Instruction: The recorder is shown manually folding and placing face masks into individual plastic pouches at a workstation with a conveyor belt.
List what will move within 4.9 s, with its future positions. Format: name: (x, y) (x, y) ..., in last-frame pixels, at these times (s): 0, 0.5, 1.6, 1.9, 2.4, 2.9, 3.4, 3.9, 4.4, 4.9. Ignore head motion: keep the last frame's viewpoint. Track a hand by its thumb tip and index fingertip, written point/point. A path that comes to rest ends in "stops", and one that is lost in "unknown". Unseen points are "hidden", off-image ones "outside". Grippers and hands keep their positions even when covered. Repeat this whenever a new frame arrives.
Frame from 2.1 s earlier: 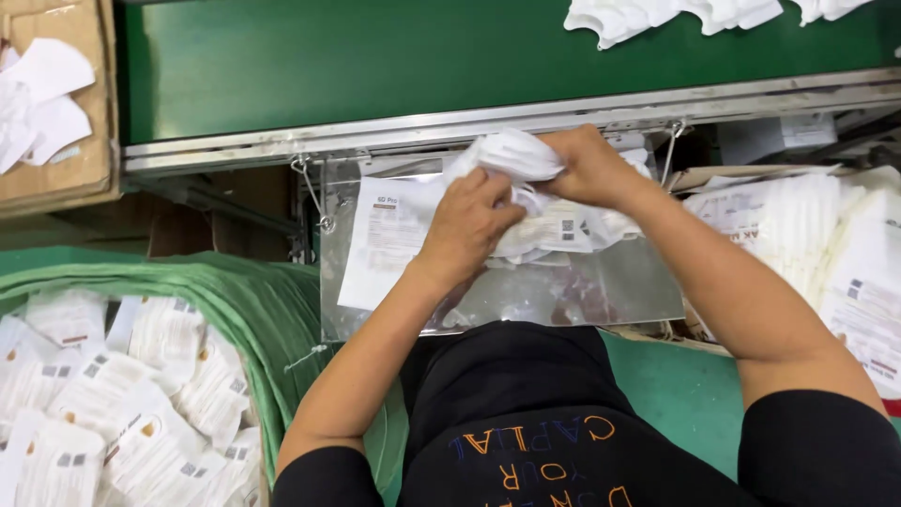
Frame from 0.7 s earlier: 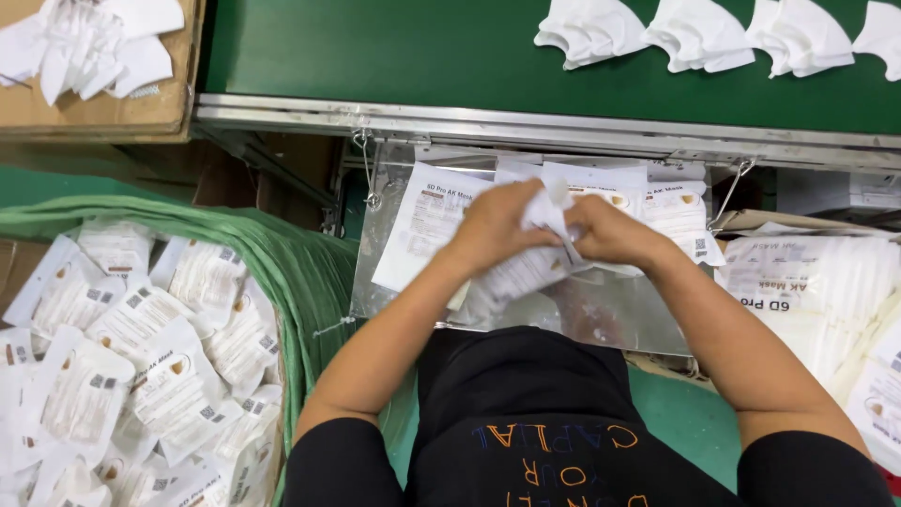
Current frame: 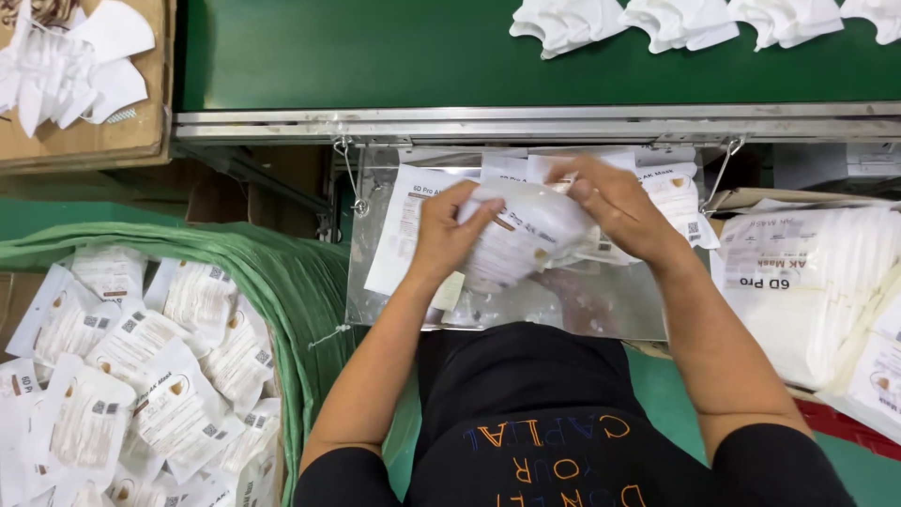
printed plastic mask pouch: (518, 235) (502, 248) (577, 220) (554, 227) stops
stack of white folded masks: (566, 20) (566, 20) (566, 20) outside (507, 3) (551, 0) (551, 33) outside (530, 55) (541, 94)
left hand: (507, 212)/(504, 201) (498, 216)/(494, 209) (598, 168)/(593, 130) (477, 67)/(466, 48) (492, 51)/(452, 41) (543, 73)/(530, 9) (556, 92)/(545, 28) (451, 71)/(442, 58) (536, 112)/(543, 43) (415, 148)/(406, 152)
right hand: (548, 217)/(532, 200) (498, 234)/(499, 220) (778, 96)/(834, 64) (762, 30)/(769, 23) (561, 75)/(589, 24) (572, 72)/outside (562, 73)/(573, 32) (574, 45)/(587, 30) (530, 120)/(559, 48) (584, 108)/(591, 67)

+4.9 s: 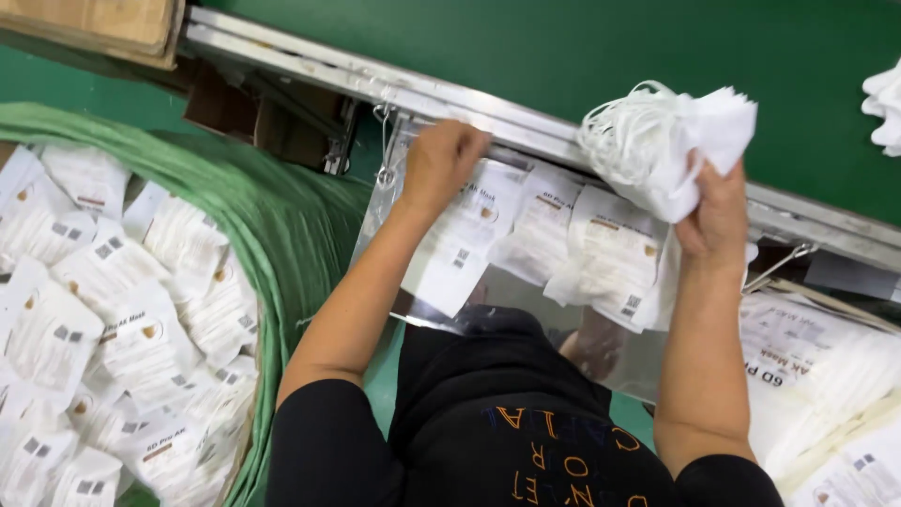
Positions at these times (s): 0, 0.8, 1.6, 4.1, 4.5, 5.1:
stack of white folded masks: (673, 145) (585, 200) (629, 141) hidden hidden hidden
printed plastic mask pouch: (465, 237) (526, 248) (546, 212) (536, 253) (534, 252) (475, 126)
left hand: (484, 140)/(473, 141) (540, 226)/(547, 211) (570, 222)/(565, 205) (559, 208)/(562, 183) (548, 206)/(545, 181) (427, 81)/(454, 70)
right hand: (684, 154)/(703, 110) (573, 227)/(584, 168) (609, 181)/(626, 153) unknown

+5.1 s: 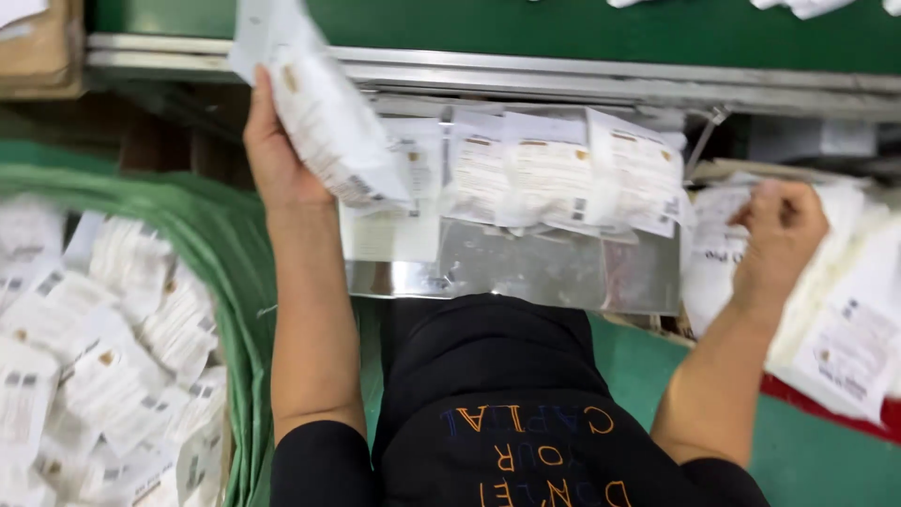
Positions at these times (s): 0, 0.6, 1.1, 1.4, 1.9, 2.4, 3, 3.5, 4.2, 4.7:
printed plastic mask pouch: (321, 113) (521, 139) (540, 134) (555, 133) (535, 127) (473, 139) (236, 183) hidden hidden hidden
bunch of filled mask pouches: (570, 172) (576, 175) (577, 167) (585, 161) (589, 163) (596, 168) (346, 149) (72, 254) stops
left hand: (271, 74)/(305, 57) (502, 130)/(498, 147) (519, 142)/(526, 151) (533, 138)/(540, 147) (508, 131)/(528, 134) (447, 154)/(467, 151) (103, 360)/(93, 353) (111, 479)/(30, 489) outside outside
right hand: (756, 185)/(755, 199) (662, 159)/(668, 156) (660, 162)/(646, 156) (663, 159)/(647, 157) (684, 156)/(667, 144) (701, 176)/(727, 156) (412, 112)/(419, 69) (318, 216)/(298, 176) (655, 50)/outside (438, 41)/outside

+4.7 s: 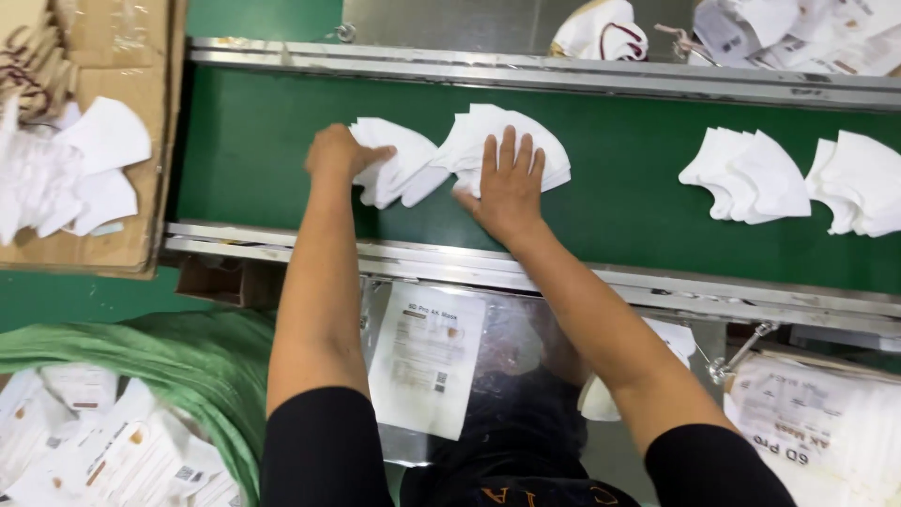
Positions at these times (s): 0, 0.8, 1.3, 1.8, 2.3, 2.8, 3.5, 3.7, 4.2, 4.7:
stack of white folded masks: (458, 155) (580, 197) (586, 203) (623, 230) (550, 318) (541, 367) (515, 355) (531, 332) (550, 318) (574, 297)
printed plastic mask pouch: (427, 358) (427, 358) (427, 358) (427, 358) (427, 358) (427, 358) (427, 358) (411, 358) (507, 396) (513, 420)
left hand: (394, 156)/(350, 150) (559, 168)/(549, 167) (581, 243)/(588, 155) (553, 238)/(536, 147) (485, 275)/(474, 230) (532, 392)/(532, 320) (497, 370)/(509, 320) (471, 320)/(458, 281) (493, 351)/(504, 342) (519, 362)/(514, 346)
right hand: (469, 195)/(495, 137) (682, 175)/(695, 155) (567, 241)/(623, 133) (601, 210)/(607, 191) (565, 298)/(573, 278) (535, 371)/(551, 331) (507, 376)/(516, 321) (539, 342)/(542, 308) (557, 323)/(567, 286) (568, 318)/(579, 289)

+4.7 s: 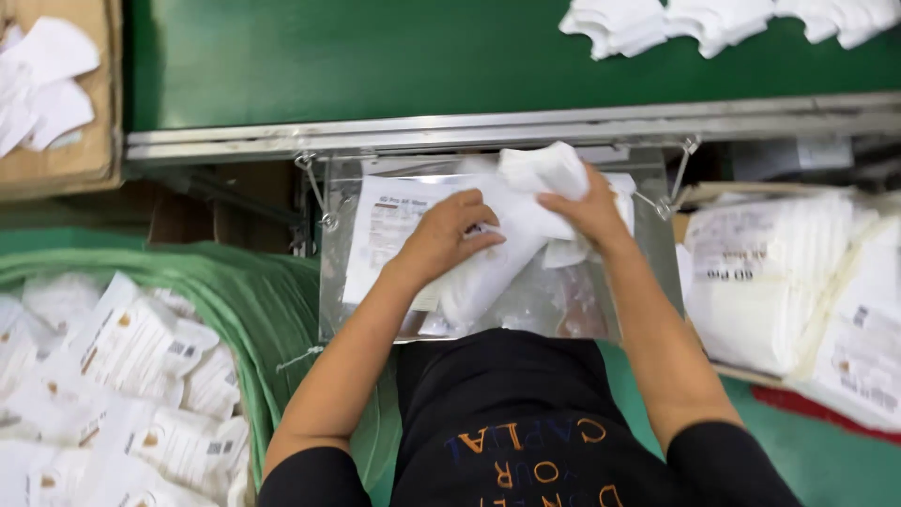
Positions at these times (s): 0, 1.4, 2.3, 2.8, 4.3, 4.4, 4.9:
stack of white folded masks: (542, 183) (504, 219) hidden hidden hidden hidden hidden
printed plastic mask pouch: (486, 268) (496, 262) (510, 256) (497, 262) (521, 219) stops
stack of white folded masks: hidden (546, 26) (546, 26) (546, 26) (471, 43) (479, 44) (512, 54)
left hand: (493, 244)/(487, 229) (495, 248)/(478, 210) (461, 233)/(460, 231) (448, 212)/(447, 209) (445, 53)/(416, 46) (452, 42)/(440, 54) (516, 108)/(508, 27)
right hand: (538, 203)/(546, 176) (529, 250)/(520, 232) (484, 241)/(484, 213) (524, 259)/(522, 255) (524, 63)/(527, 26) (520, 57)/(533, 21) (495, 109)/outside

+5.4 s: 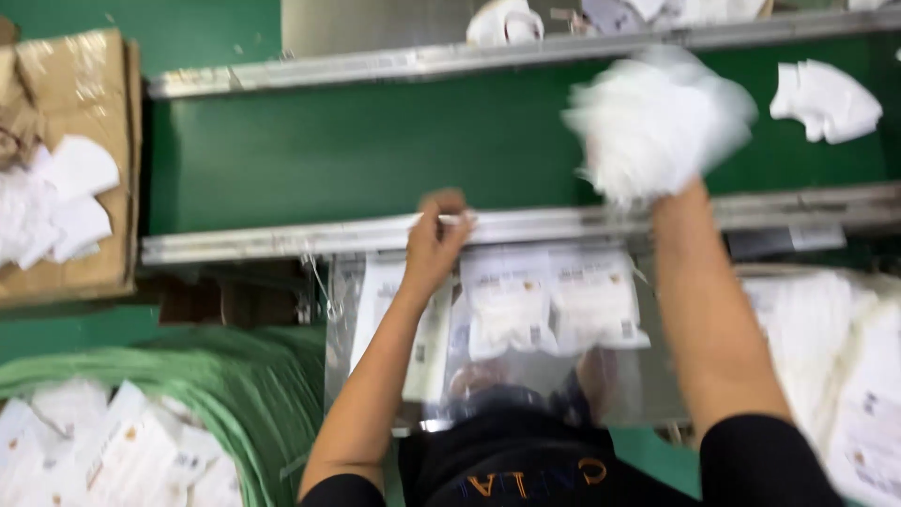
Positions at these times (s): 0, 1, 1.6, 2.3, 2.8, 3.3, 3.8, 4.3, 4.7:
stack of white folded masks: (655, 124) (481, 363) (513, 283) (498, 284) (581, 324) (531, 283) (492, 254) (513, 269) (504, 281)
printed plastic mask pouch: (401, 327) (401, 327) (413, 312) (476, 358) (475, 343) (451, 314) (474, 334) (480, 357) (478, 347)
left hand: (471, 231)/(457, 206) (483, 376)/(480, 319) (409, 269)/(404, 259) (472, 321)/(472, 315) (485, 324)/(481, 314) (487, 316)/(491, 304) (513, 316)/(509, 306) (516, 331)/(516, 321) (502, 313)/(473, 267)
right hand: (592, 135)/(601, 117) (475, 381)/(486, 313) (527, 283)/(521, 254) (497, 303)/(493, 259) (538, 273)/(530, 240) (548, 290)/(528, 251) (508, 270)/(502, 229) (531, 294)/(507, 258) (534, 309)/(517, 277)

